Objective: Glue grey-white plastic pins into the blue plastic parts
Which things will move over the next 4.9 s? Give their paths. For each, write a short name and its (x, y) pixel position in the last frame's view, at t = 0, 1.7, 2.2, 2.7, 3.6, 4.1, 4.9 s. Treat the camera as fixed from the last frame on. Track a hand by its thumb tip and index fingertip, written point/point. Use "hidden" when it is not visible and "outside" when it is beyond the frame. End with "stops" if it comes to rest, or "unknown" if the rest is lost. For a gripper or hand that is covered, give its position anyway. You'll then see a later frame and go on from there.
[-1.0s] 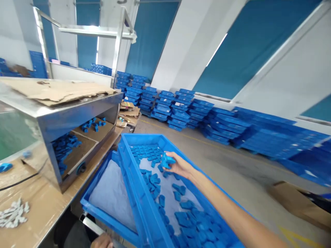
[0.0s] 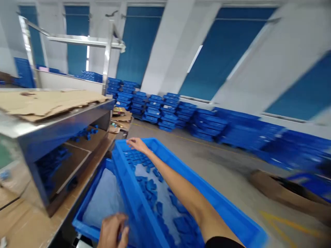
handful of blue plastic parts: hidden (155, 199) (153, 200) (155, 202) (153, 195) (154, 197) (166, 186)
left hand: (127, 228)/(129, 219) (153, 214)/(148, 186) (156, 214)/(151, 193) (152, 214)/(152, 203) (156, 199)/(153, 193) (156, 201)/(152, 189) (162, 193)/(159, 184)
right hand: (127, 141)/(127, 144) (165, 232)/(149, 185) (167, 237)/(150, 195) (159, 234)/(148, 197) (158, 216)/(152, 192) (157, 209)/(151, 193) (165, 186)/(163, 177)

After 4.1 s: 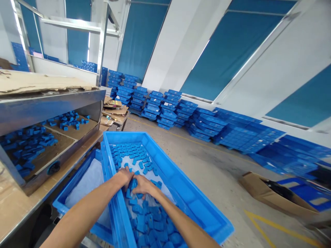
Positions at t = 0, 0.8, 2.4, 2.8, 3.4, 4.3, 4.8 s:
handful of blue plastic parts: (132, 184) (145, 174) (92, 125) hidden hidden hidden hidden
left hand: (133, 188)/(132, 177) (139, 181)/(138, 173) unknown
right hand: (133, 194)/(130, 181) (144, 174)/(144, 167) (86, 119)/(86, 122) unknown

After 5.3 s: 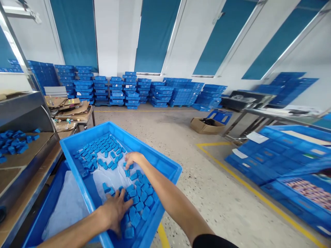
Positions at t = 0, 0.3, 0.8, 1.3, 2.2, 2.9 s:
handful of blue plastic parts: (124, 196) (124, 196) (125, 197) (123, 196) (117, 182) (115, 180)
left hand: (116, 247)/(133, 201) (113, 243)/(133, 203) (121, 240)/(130, 212) (128, 216)/(130, 192) (122, 192)/(122, 176) (121, 190)/(122, 176)
right hand: (123, 166)/(126, 163) (123, 168)/(123, 163) (122, 169)/(122, 162) (134, 178)/(127, 167) (138, 217)/(126, 194) (140, 212)/(126, 191)

